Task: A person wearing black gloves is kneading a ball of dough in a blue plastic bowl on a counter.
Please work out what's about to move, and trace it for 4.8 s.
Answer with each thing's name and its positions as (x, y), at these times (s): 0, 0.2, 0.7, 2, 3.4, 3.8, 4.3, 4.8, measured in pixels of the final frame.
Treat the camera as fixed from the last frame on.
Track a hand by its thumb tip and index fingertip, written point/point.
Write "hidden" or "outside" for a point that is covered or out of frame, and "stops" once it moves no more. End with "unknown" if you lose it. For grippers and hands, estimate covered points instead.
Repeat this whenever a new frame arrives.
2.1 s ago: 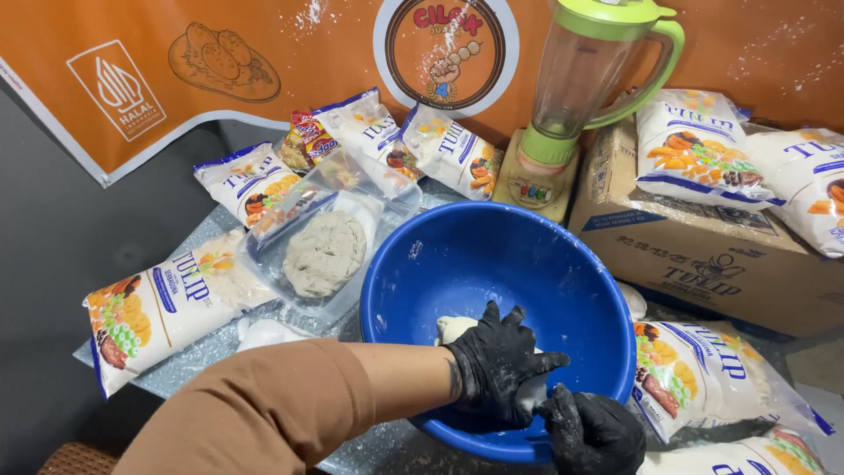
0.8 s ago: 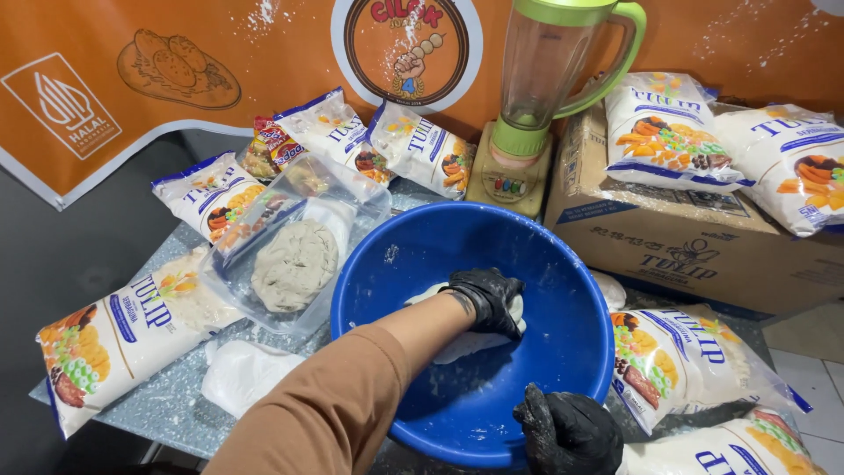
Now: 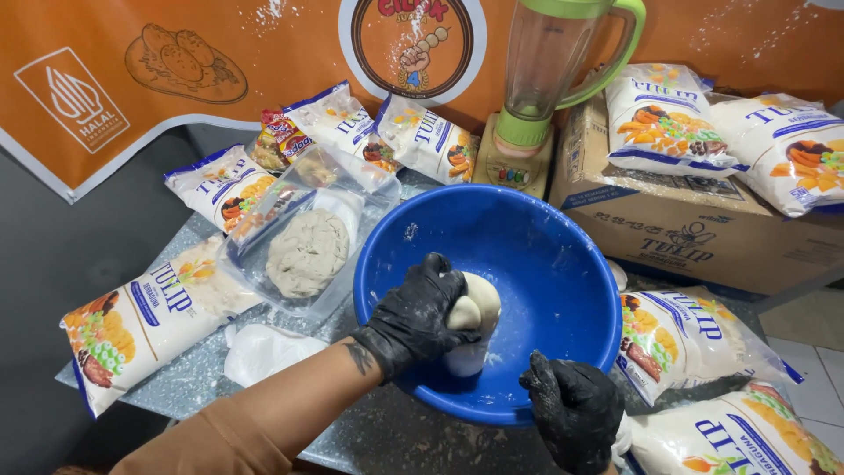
white dough ball: (467, 321) (461, 340) (464, 324) (454, 338) (454, 327) (446, 336) (465, 331) (447, 328)
blue plastic bowl: (488, 303) (487, 302) (492, 299) (477, 306) (480, 296) (478, 295) stops
left hand: (480, 335)/(460, 300) (498, 346)/(499, 263) (525, 331)/(515, 320) (504, 296)/(480, 298) (529, 324)/(502, 307) (505, 361)/(522, 314) (529, 311)/(507, 302) (511, 317)/(499, 331)
right hand: (536, 358)/(523, 378) (533, 372)/(520, 382) (530, 383)/(520, 402) (539, 371)/(538, 394) (546, 366)/(534, 403) (549, 371)/(526, 393) (547, 366)/(528, 390) (545, 361)/(524, 386)

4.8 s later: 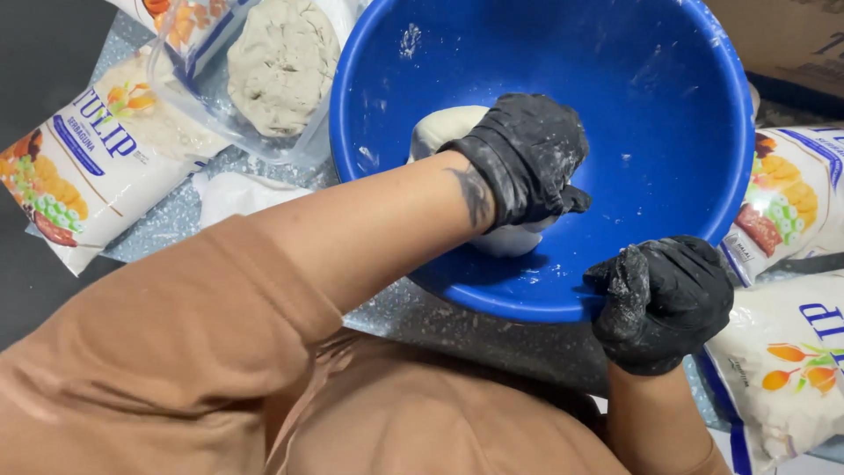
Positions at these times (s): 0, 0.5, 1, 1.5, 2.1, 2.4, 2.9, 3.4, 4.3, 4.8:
white dough ball: (483, 183) (475, 188) (496, 174) (513, 170) (502, 184) (495, 167) (487, 176) (502, 169) (565, 117) (512, 210)
blue plastic bowl: (542, 132) (529, 139) (538, 121) (552, 120) (550, 132) (539, 136) (534, 136) (538, 133) (541, 161) (533, 165)
left hand: (579, 172)/(554, 188) (497, 163)/(517, 193) (555, 178)/(527, 183) (558, 167)/(547, 165) (543, 194)/(557, 146) (544, 181)/(553, 127) (567, 243)/(611, 136) (600, 154)/(576, 109) (592, 81)/(575, 16) (517, 261)/(549, 220)
right hand: (639, 250)/(593, 276) (640, 246)/(594, 271) (630, 249)/(587, 277) (638, 242)/(603, 268) (625, 239)/(599, 277) (604, 239)/(592, 285) (604, 238)/(585, 279) (606, 240)/(593, 280) (628, 259)/(602, 291) (621, 260)/(600, 295)

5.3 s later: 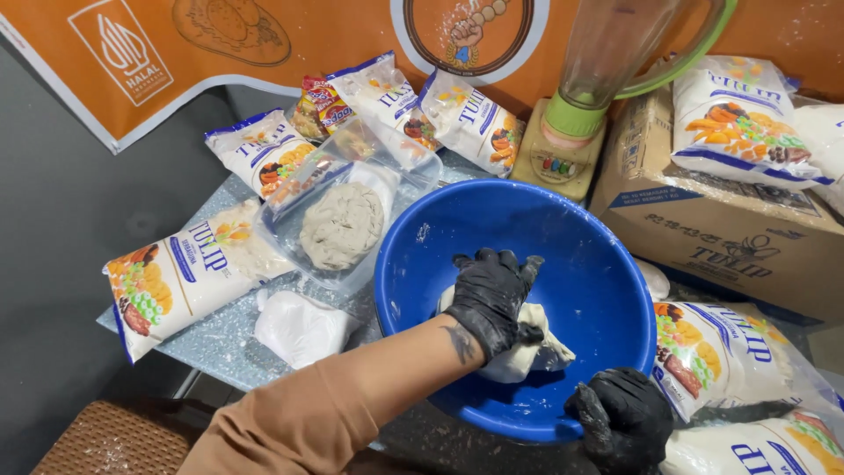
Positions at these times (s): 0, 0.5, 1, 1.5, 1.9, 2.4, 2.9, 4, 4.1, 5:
white dough ball: (508, 335) (486, 338) (487, 345) (509, 314) (505, 326) (515, 324) (492, 295) (491, 305) stops
left hand: (547, 339)/(535, 265) (455, 279)/(451, 252) (470, 283)/(463, 251) (476, 271)/(465, 246) (478, 259)/(465, 241) (456, 262)/(458, 245) (446, 252)/(432, 223) (439, 242)/(406, 208) (443, 261)/(426, 215) (426, 260)/(422, 219)
right hand: (581, 383)/(570, 407) (519, 385)/(496, 298) (460, 363)/(457, 328) (478, 277)/(490, 238) (466, 294)/(467, 265) (482, 285)/(484, 240) (503, 311)/(512, 237) (446, 303)/(453, 266) (440, 282)/(453, 257) (493, 297)/(495, 226)

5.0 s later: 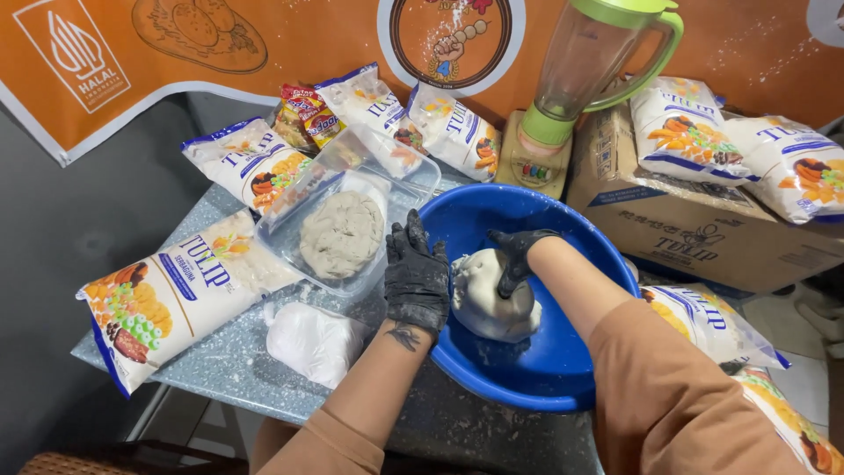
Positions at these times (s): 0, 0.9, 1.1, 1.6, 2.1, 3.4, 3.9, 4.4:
white dough ball: (494, 300) (493, 305) (490, 307) (496, 320) (518, 347) (496, 309) (501, 330) (518, 327)
left hand: (430, 264)/(424, 224) (427, 269)/(427, 219) (423, 263)/(422, 211) (419, 273)/(421, 212) (417, 270)/(426, 215) (429, 267)/(417, 219) (420, 272)/(418, 213) (419, 278)/(425, 217)
right hand: (496, 294)/(488, 228) (455, 237)/(463, 248) (461, 256)/(469, 247) (445, 269)/(450, 265) (509, 346)/(492, 313) (455, 278)/(454, 258) (449, 309)/(452, 303) (506, 336)/(492, 323)

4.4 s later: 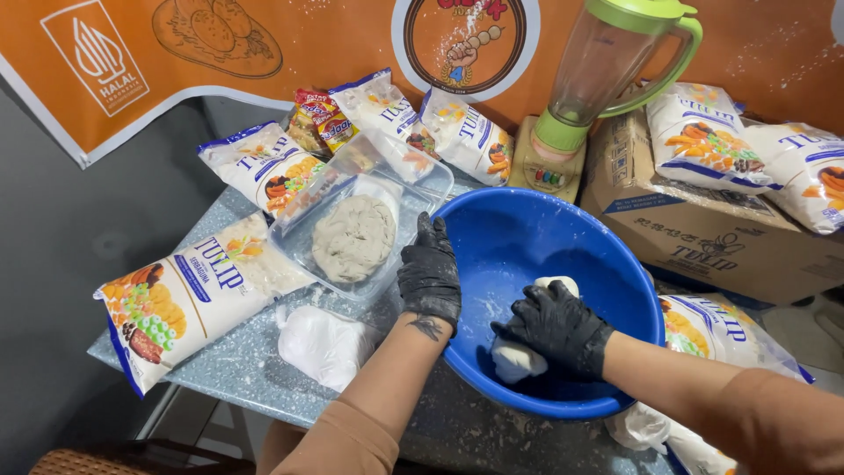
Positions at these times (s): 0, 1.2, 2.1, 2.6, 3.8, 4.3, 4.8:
white dough ball: (533, 332) (510, 309) (538, 331) (518, 319) (504, 313) (511, 325) (499, 334)
right hand: (520, 341)/(505, 327) (474, 287)/(464, 255) (535, 345)/(500, 280) (482, 337)/(479, 319) (521, 271)/(517, 257) (511, 300)/(505, 290) (473, 301)/(457, 270)

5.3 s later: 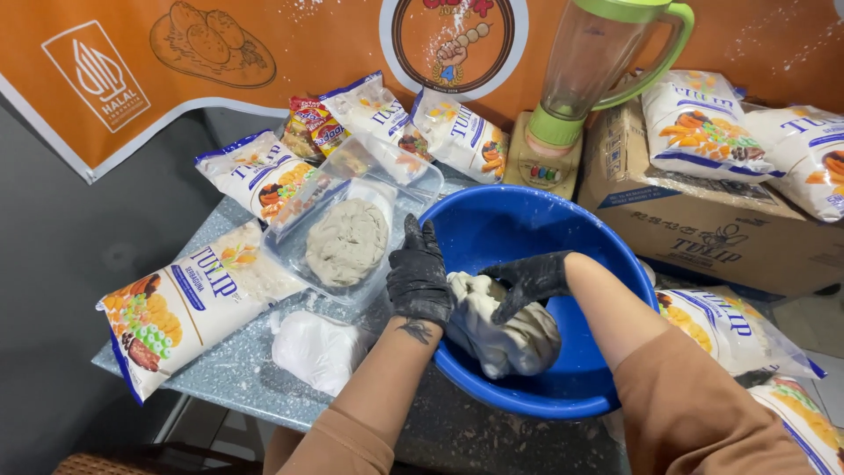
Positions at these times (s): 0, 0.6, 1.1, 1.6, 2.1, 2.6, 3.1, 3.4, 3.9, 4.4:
white dough ball: (502, 327) (503, 327) (509, 329) (518, 337) (527, 358) (510, 332) (499, 300) (509, 319) (521, 352) (543, 318)
left hand: (424, 283)/(427, 224) (428, 283)/(428, 225) (433, 287)/(427, 230) (427, 287)/(426, 229) (424, 283)/(426, 229) (429, 287)/(422, 233) (438, 274)/(415, 220) (449, 284)/(426, 226) (435, 286)/(430, 229) (431, 290)/(432, 239)
right hand: (490, 318)/(479, 273) (481, 314)/(469, 268) (455, 281)/(458, 272) (457, 270)/(485, 295) (540, 397)/(500, 335) (460, 338)/(467, 298) (450, 268)/(460, 246) (458, 289)/(460, 268) (496, 345)/(457, 285) (539, 329)/(545, 273)

